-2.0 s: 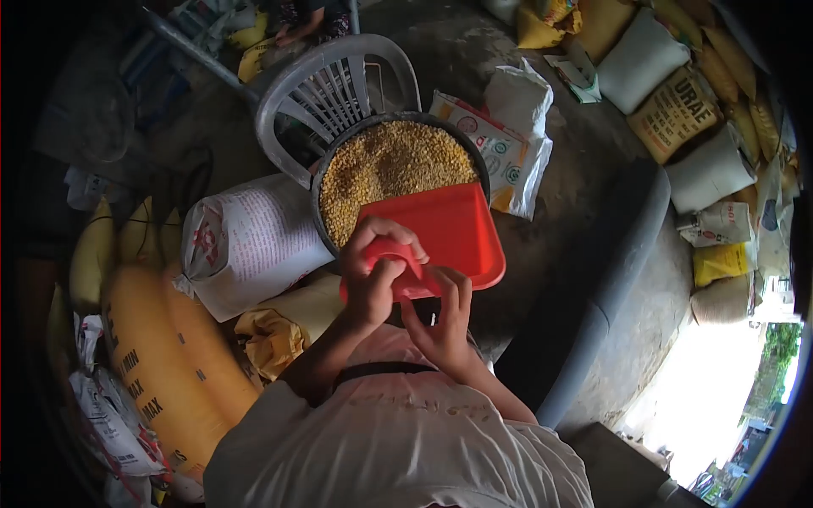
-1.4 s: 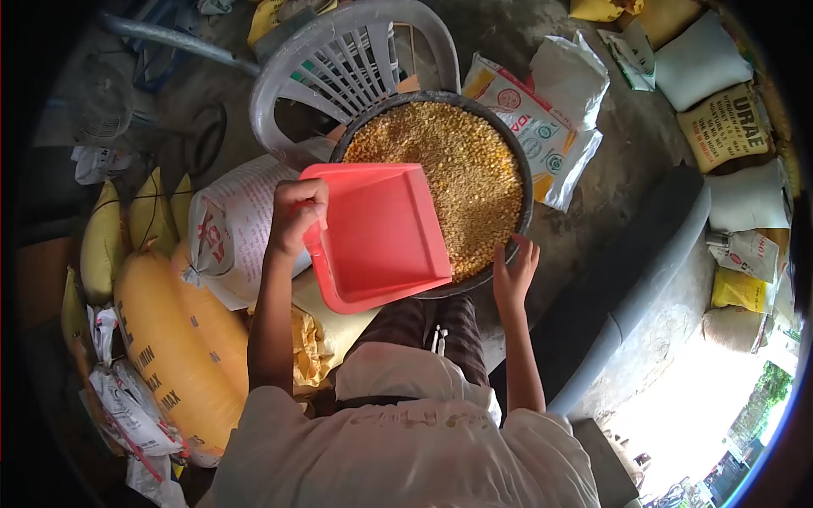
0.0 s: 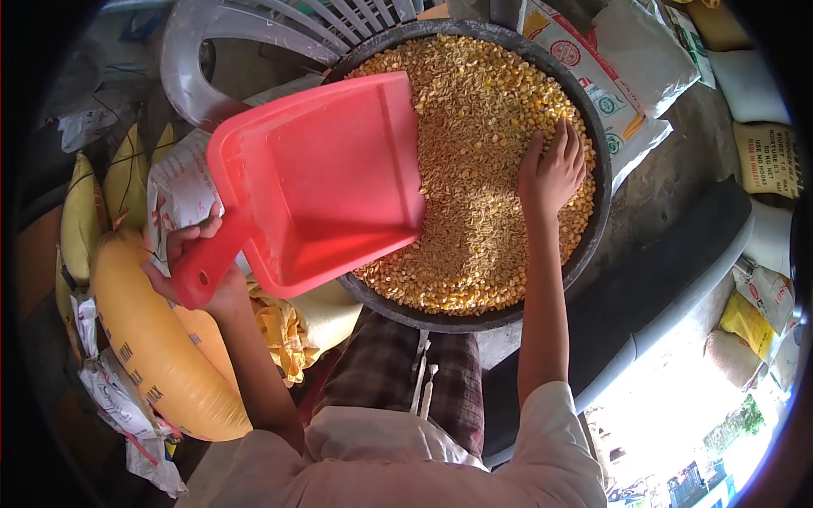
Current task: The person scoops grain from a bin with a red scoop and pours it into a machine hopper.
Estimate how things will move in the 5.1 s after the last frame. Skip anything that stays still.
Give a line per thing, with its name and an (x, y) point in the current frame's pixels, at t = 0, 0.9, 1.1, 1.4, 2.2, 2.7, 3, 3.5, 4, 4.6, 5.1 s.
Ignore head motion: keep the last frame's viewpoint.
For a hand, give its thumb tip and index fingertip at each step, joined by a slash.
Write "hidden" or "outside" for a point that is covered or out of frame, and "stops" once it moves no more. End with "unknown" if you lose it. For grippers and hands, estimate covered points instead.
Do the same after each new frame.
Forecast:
red plastic scoop: (318, 184) (316, 184) (312, 185) (310, 188) (302, 198) (295, 202) (297, 199) (296, 199) (310, 197) (317, 212) (339, 222)
left hand: (146, 268)/(193, 233) (164, 275)/(195, 216) (169, 268)/(196, 220) (174, 257)/(195, 224) (174, 249)/(195, 223) (170, 275)/(193, 207) (177, 265)/(209, 203) (218, 275)/(230, 234) (291, 254)/(268, 226) (297, 281)/(281, 248) (307, 300)/(294, 254)
right hand: (542, 134)/(564, 121) (551, 93)/(544, 87) (539, 100)/(531, 95) (503, 121)/(493, 112) (457, 182)/(476, 154) (544, 190)/(566, 177) (536, 186)/(551, 169) (440, 166)/(453, 140) (401, 178)/(416, 149) (393, 216)/(418, 170) (497, 351)/(544, 250)

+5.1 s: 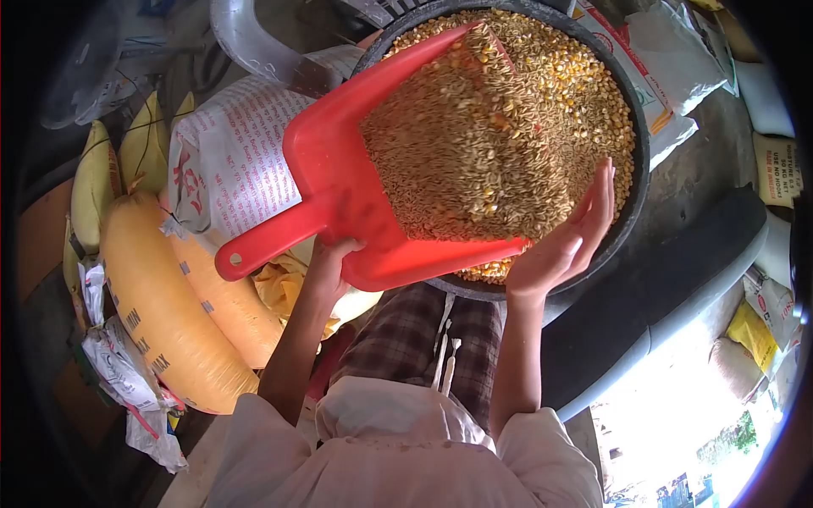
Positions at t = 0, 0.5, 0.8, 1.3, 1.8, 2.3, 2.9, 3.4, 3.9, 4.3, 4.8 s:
red plastic scoop: (401, 168) (427, 188) (441, 214) (536, 283) (587, 419) (533, 490) (515, 441) (490, 440) (475, 449) (477, 447) (479, 442)
left hand: (361, 241)/(350, 196) (377, 272)/(368, 224) (403, 300)/(387, 258) (465, 357)/(457, 323) (541, 387)/(546, 330) (536, 480)/(556, 464) (535, 427)/(542, 423) (506, 417)/(511, 415) (486, 430)/(492, 428) stops
right hand: (586, 240)/(609, 170) (609, 212)/(588, 183) (534, 256)/(523, 224) (552, 350)/(568, 319) (567, 463)/(573, 452) (514, 507)/(517, 497) (472, 474)/(465, 463) (492, 441)/(487, 448) (472, 452)/(466, 455) (475, 450)/(472, 453) (475, 446)/(471, 450)

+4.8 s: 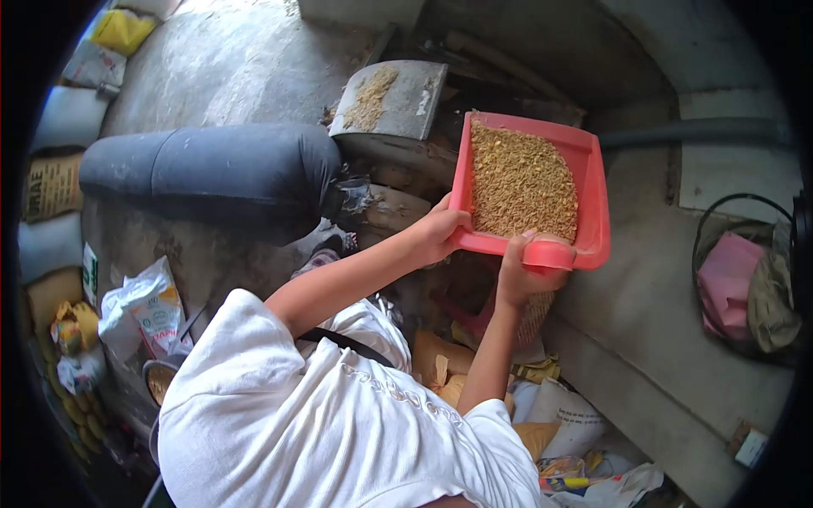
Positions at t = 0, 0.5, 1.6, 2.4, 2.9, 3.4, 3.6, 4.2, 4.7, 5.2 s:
left hand: (472, 224)/(474, 188) (474, 224)/(471, 187) (478, 231)/(479, 197) (478, 235)/(481, 200) (478, 233)/(485, 196) (478, 234)/(486, 197) (479, 234)/(486, 195) stops

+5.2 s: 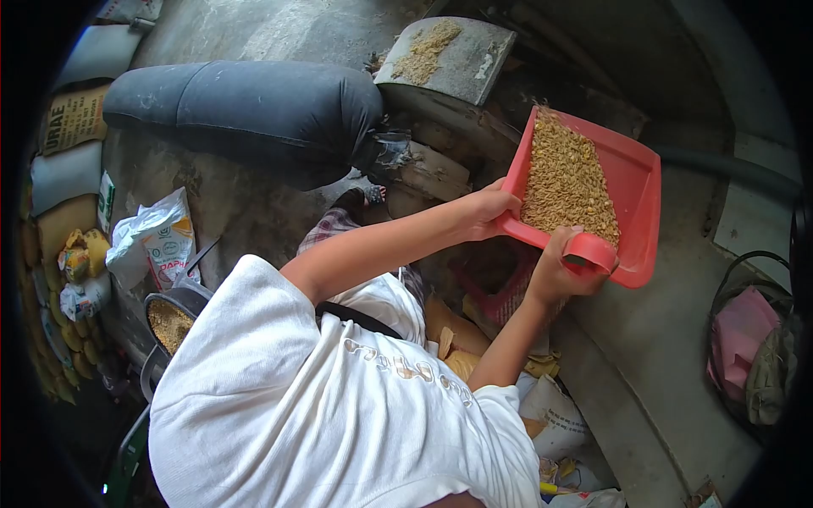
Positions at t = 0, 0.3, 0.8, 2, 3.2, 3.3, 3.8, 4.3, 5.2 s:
red plastic scoop: (582, 197) (582, 199) (585, 197) (586, 197) (586, 197) (584, 195) (583, 194) (589, 195) (606, 199)
left hand: (524, 213)/(534, 178) (522, 215)/(533, 179) (525, 213)/(535, 178) (525, 214)/(536, 179) (522, 217)/(530, 180) (521, 217)/(529, 181) (522, 218)/(527, 179) (526, 220)/(534, 183) (537, 212)/(551, 178)
right hand: (570, 225)/(590, 240) (569, 226)/(591, 241) (571, 225)/(594, 241) (571, 226)/(595, 241) (580, 232)/(600, 248) (576, 229)/(597, 244) (581, 231)/(599, 247) (578, 228)/(604, 243) (585, 222)/(617, 240)

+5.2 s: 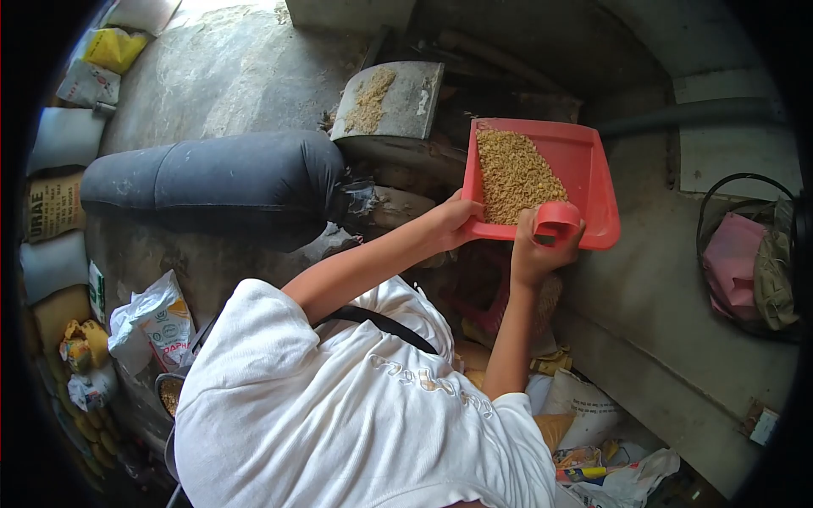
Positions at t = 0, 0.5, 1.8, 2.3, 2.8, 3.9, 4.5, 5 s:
red plastic scoop: (539, 184) (553, 183) (574, 167) (563, 164) (556, 161) (531, 154) (540, 170) (538, 170)
left hand: (488, 214)/(493, 183) (502, 208)/(507, 177) (527, 197)/(533, 172) (520, 194)/(526, 175) (515, 195)/(518, 163) (482, 196)/(474, 160) (493, 207)/(488, 180) (492, 210)/(488, 181)
right hand: (525, 207)/(554, 211) (543, 199)/(569, 201) (564, 181)/(592, 184) (559, 174)/(586, 176) (558, 180)/(584, 180) (539, 219)/(559, 224) (554, 217)/(564, 221) (534, 201)/(553, 205)

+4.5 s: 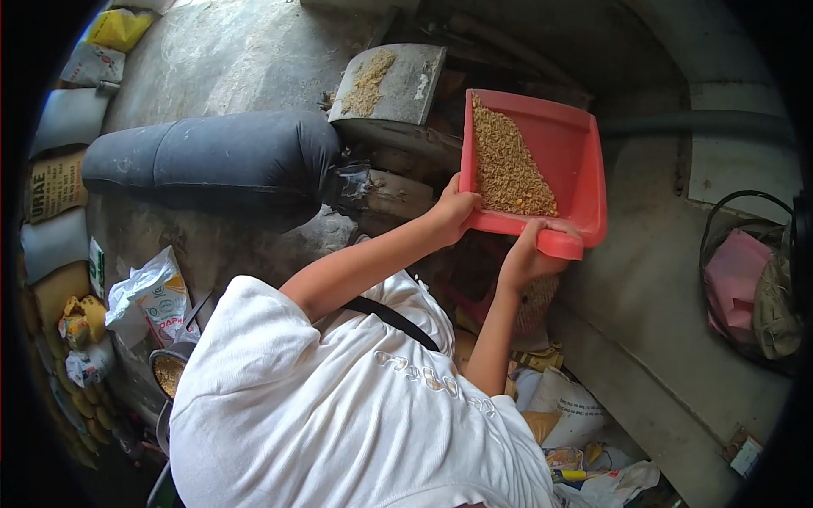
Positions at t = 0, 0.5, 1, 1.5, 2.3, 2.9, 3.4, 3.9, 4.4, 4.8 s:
left hand: (481, 203)/(479, 174) (480, 206)/(479, 175) (481, 209)/(484, 177) (485, 207)/(489, 174) (489, 206)/(494, 173) (490, 205)/(496, 173) (487, 205)/(493, 171) (485, 208)/(491, 172) (489, 209)/(499, 174) (491, 211)/(500, 187)
right hand: (542, 221)/(553, 226) (521, 202)/(541, 209) (512, 205)/(535, 210) (515, 203)/(543, 209) (517, 199)/(546, 202) (520, 200)/(547, 200) (523, 199)/(544, 203) (524, 200)/(546, 209) (524, 202)/(549, 199) (525, 194)/(552, 196)

